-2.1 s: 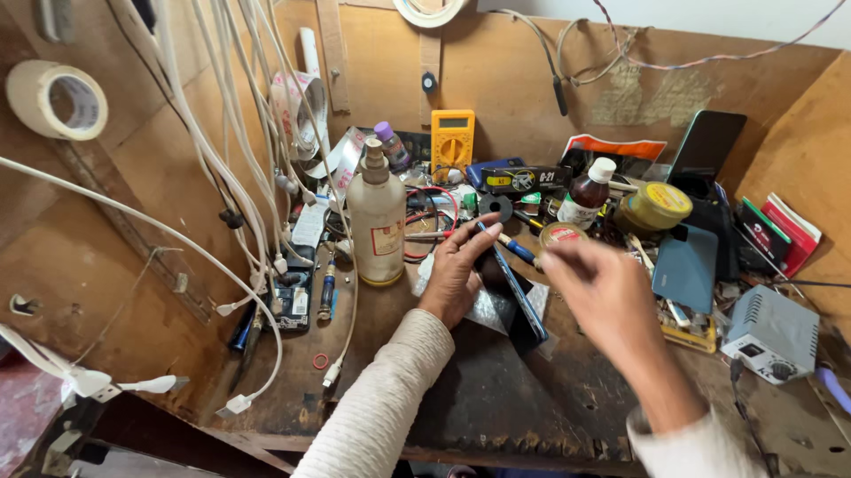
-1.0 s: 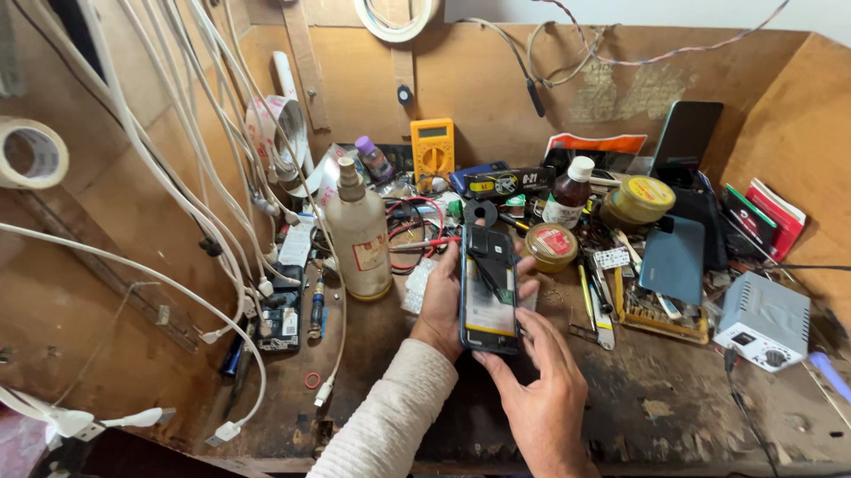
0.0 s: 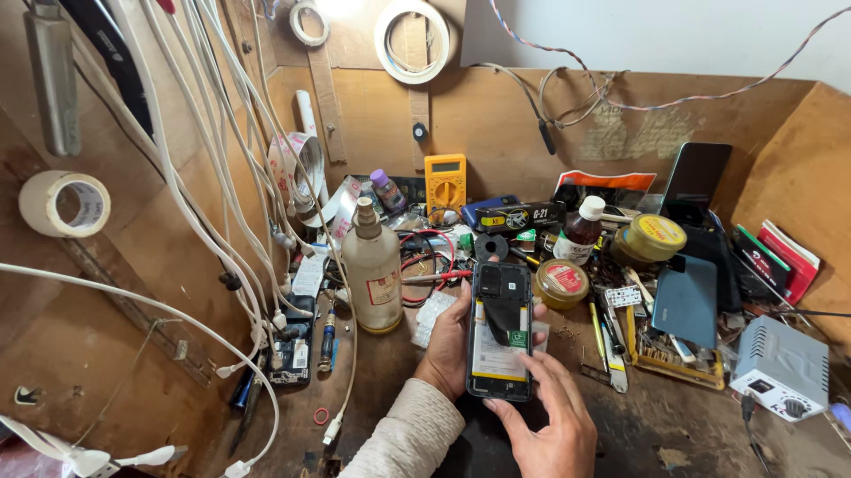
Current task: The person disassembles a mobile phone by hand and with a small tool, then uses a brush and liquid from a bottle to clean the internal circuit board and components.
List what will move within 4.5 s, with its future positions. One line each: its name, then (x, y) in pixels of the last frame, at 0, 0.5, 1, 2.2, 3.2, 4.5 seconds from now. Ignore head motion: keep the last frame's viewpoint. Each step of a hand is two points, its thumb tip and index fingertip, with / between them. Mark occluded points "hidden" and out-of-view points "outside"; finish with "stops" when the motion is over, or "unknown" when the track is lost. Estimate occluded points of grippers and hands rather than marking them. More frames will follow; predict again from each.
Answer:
left hand: (464, 279)/(526, 284) (466, 281)/(530, 292) (466, 283)/(531, 297) (469, 286)/(531, 303) (463, 287)/(517, 294) (466, 285)/(519, 295)
right hand: (491, 402)/(523, 356) (494, 403)/(522, 360) (493, 407)/(518, 357) (492, 403)/(521, 365) (471, 393)/(529, 341) (487, 382)/(538, 344)

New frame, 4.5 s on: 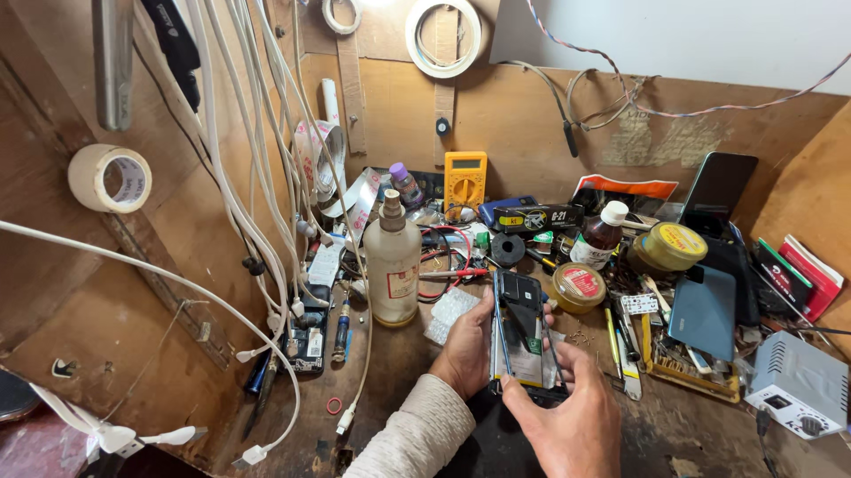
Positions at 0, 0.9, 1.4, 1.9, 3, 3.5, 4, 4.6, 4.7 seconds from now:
opened smartphone body with battery: (521, 335) (511, 302) (507, 325) (508, 331) (507, 331) (503, 324) (507, 316) (513, 319) (514, 320)
blue-edged phone midframe: (521, 332) (507, 299) (507, 323) (508, 330) (507, 330) (503, 322) (507, 315) (513, 318) (514, 319)
left hand: (487, 282)/(541, 295) (489, 254)/(509, 240) (477, 268)/(525, 272) (486, 269)/(540, 275) (485, 273)/(536, 280) (483, 270)/(539, 286) (480, 271)/(532, 274) (481, 272)/(538, 276) (484, 272)/(540, 276)
right hand: (506, 380)/(558, 346) (565, 316)/(568, 298) (559, 289)/(556, 275) (567, 292)/(556, 282) (556, 304)/(547, 295) (551, 328)/(541, 315) (548, 345)/(535, 333) (557, 351)/(535, 339) (557, 350)/(537, 339)

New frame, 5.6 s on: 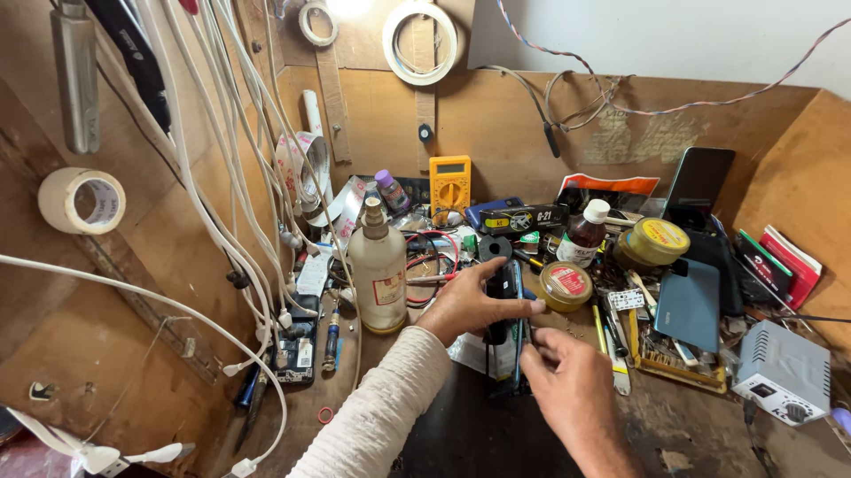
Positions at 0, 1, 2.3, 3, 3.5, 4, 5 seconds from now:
blue-edged phone midframe: (513, 327) (502, 325) stops
left hand: (534, 312)/(499, 263) (516, 306)/(502, 259) (515, 301)/(512, 265) stops
right hand: (528, 349)/(533, 337) (515, 342)/(520, 333) (516, 284)/(508, 257) (516, 267)/(507, 259) stops

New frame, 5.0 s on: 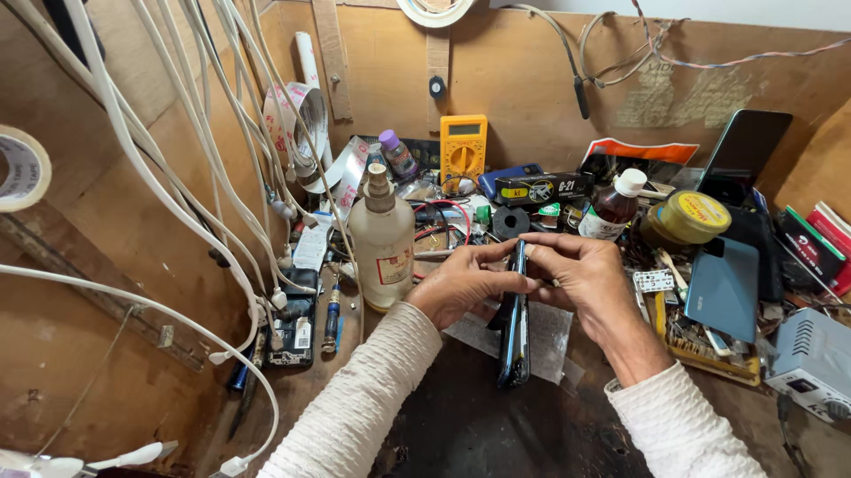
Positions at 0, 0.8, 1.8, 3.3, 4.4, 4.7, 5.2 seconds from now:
opened smartphone body with battery: (519, 315) (534, 307) (532, 301) (542, 318) (540, 315) (534, 317) (530, 319)
blue-edged phone midframe: (512, 315) (525, 305) (523, 298) (504, 306) (502, 312) (498, 312) (492, 315)
left hand: (528, 285)/(527, 246) (546, 291)/(547, 232) (539, 282)/(521, 213) (521, 274)/(512, 242) (503, 265)/(503, 250) (500, 263)/(501, 251) (492, 266)/(497, 251)
right hand: (534, 247)/(523, 241) (557, 236)/(543, 234) (542, 324)/(529, 284) (563, 317)/(529, 300) (573, 304)/(541, 298) (567, 310)/(539, 300) (563, 315)/(540, 303)

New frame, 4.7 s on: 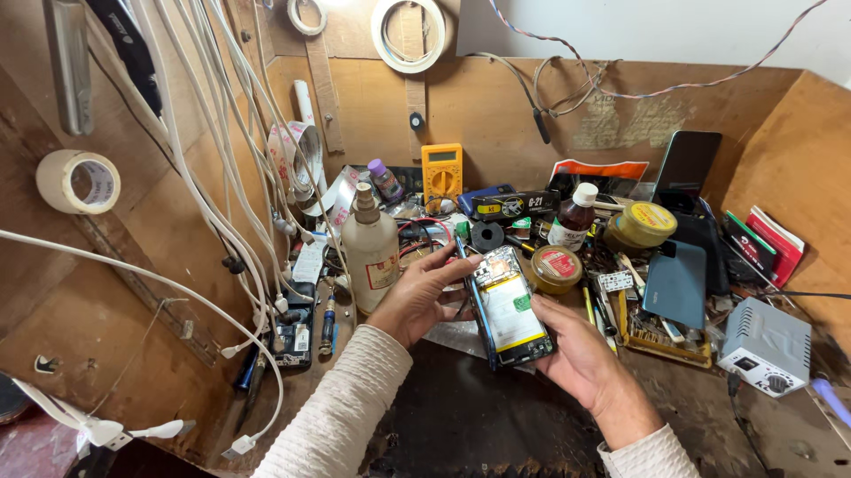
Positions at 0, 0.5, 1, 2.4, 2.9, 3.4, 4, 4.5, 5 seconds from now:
opened smartphone body with battery: (509, 309) (507, 313) (509, 317) (506, 330) stops
blue-edged phone midframe: (476, 304) (471, 307) (471, 307) (464, 307) (463, 306) (463, 307) (463, 307) (470, 297) (519, 277)
left hand: (474, 260)/(477, 252) (468, 263)/(474, 253) (466, 264)/(469, 256) (460, 268)/(460, 256) (457, 266)/(456, 254) (455, 268)/(453, 255) (455, 268)/(458, 255) (463, 257)/(462, 238) (519, 251)/(501, 217)
right hand: (537, 300)/(514, 295) (535, 306)/(516, 299) (533, 310)/(516, 302) (489, 288)/(486, 282) (485, 295)/(483, 288) (481, 281)/(483, 282) (485, 273)/(483, 279) (519, 299)/(518, 302) (535, 333)/(549, 307)

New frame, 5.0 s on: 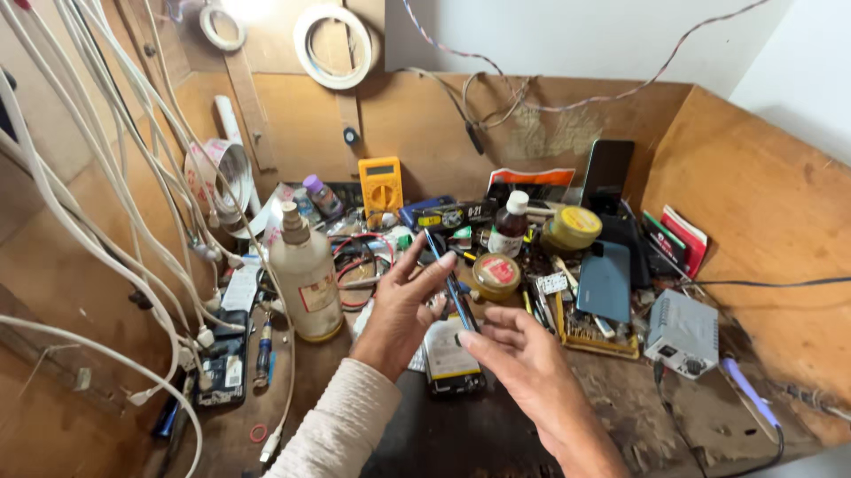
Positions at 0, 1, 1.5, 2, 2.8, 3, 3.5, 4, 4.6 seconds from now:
opened smartphone body with battery: (451, 348) (451, 348) (451, 348) (451, 348) (451, 348) (451, 348) (449, 333) (442, 322) (432, 325)
blue-edged phone midframe: (452, 285) (595, 271) (608, 283) stops
left hand: (448, 260)/(432, 227) (415, 254)/(421, 249) (409, 259)/(416, 256) (411, 263)/(419, 256) (416, 282)/(412, 282) (406, 316)/(406, 308) (431, 319)/(424, 313) (429, 319)/(424, 298) (417, 320)/(413, 295)
right hand: (468, 339)/(484, 312) (588, 307)/(636, 303) (587, 313)/(656, 304) (578, 314)/(650, 307) (486, 315)/(494, 306) (476, 322)/(476, 316) (472, 340)/(474, 322) (474, 325)/(477, 311) (437, 292)/(433, 291)

